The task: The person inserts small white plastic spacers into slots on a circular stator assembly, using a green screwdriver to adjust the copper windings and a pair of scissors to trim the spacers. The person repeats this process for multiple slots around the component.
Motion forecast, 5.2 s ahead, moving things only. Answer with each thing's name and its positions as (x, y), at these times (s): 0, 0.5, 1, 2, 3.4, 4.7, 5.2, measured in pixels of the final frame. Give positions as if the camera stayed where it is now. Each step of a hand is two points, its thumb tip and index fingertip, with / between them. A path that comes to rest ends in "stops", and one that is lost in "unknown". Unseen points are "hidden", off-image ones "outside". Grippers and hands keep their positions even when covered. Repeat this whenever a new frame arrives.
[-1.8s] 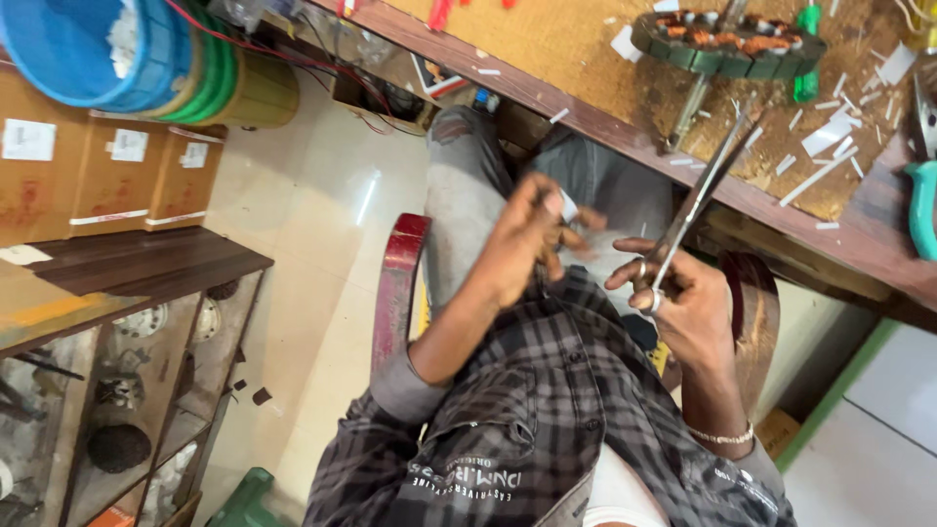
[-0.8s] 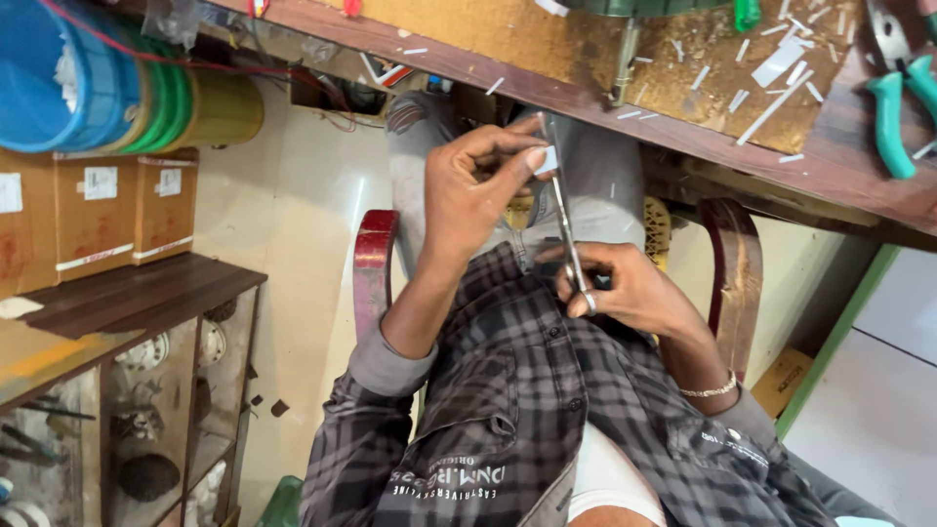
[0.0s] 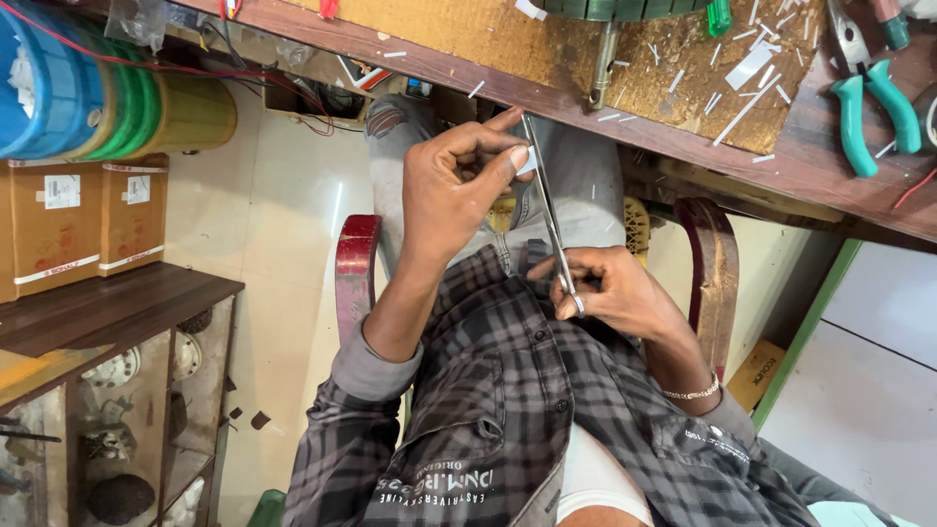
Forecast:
steel scissors: (549, 214) (554, 208) (817, 71) (819, 52) stops
small white plastic spacer: (527, 161) (532, 150) (519, 214) (562, 208) hidden (544, 202) (592, 249)
left hand: (519, 155)/(521, 149) (526, 141)/(525, 135) (511, 215)/(512, 203) (550, 209)/(552, 207) (536, 211)/(534, 202) (528, 202)/(527, 187) (571, 259)/(584, 233)
right hand: (551, 318)/(537, 280) (562, 306)/(559, 285) (810, 153)/(863, 104) (578, 227)/(587, 210) (557, 215)/(561, 194) (549, 207)/(560, 187) (598, 237)/(599, 238)

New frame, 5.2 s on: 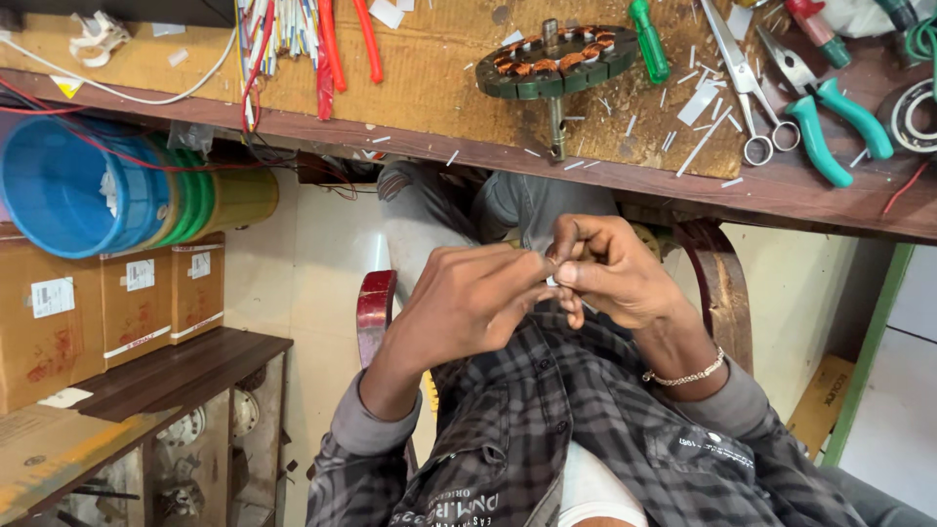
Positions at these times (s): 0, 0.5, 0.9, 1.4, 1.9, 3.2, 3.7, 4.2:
small white plastic spacer: (552, 280) (648, 188) (745, 146) (781, 120) (767, 125) hidden hidden hidden
circular stator with copper windings: (555, 62) (555, 62) (576, 79) (579, 78) (586, 81) hidden hidden outside
left hand: (532, 291)/(536, 268) (565, 195)/(572, 124) (576, 122)/(592, 41) (588, 109)/(594, 31) (598, 113)/(596, 37) outside outside outside
right hand: (559, 267)/(563, 267) (655, 191)/(670, 180) (740, 164)/(754, 156) (777, 150)/(772, 151) (762, 137)/(767, 128) unknown

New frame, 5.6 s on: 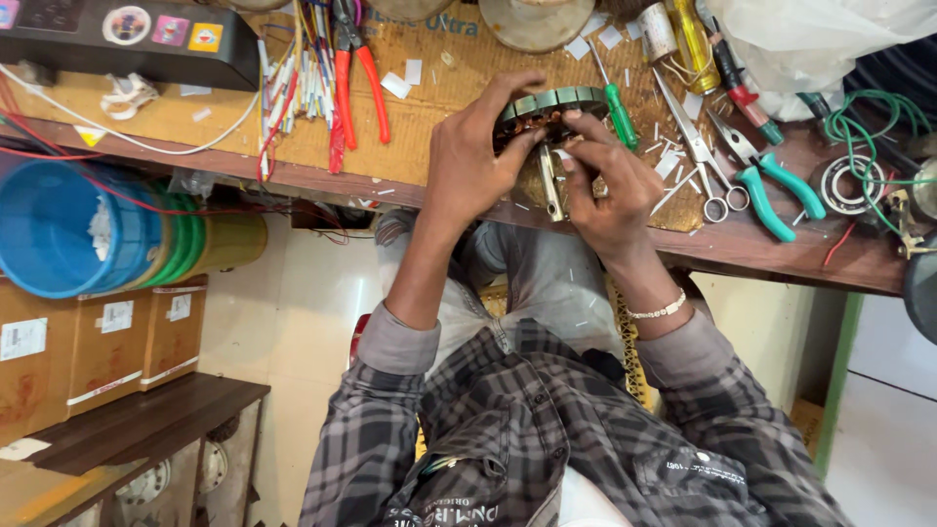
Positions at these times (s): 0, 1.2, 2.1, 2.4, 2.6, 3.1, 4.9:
small white plastic spacer: (562, 154) (570, 127) (548, 130) (549, 135) (558, 138) (658, 112) hidden
circular stator with copper windings: (549, 114) (546, 119) (550, 118) (558, 119) (574, 122) (566, 121) (574, 107)
left hand: (542, 132)/(536, 83) (552, 134)/(547, 91) (535, 146)/(520, 103) (539, 147)/(524, 91) (533, 145)/(539, 75) (551, 144)/(537, 110) (18, 172)/outside
right hand: (569, 150)/(574, 143) (595, 122)/(585, 116) (563, 131)/(568, 123) (567, 139)/(565, 138) (575, 136)/(567, 140) (664, 107)/(677, 105) unknown

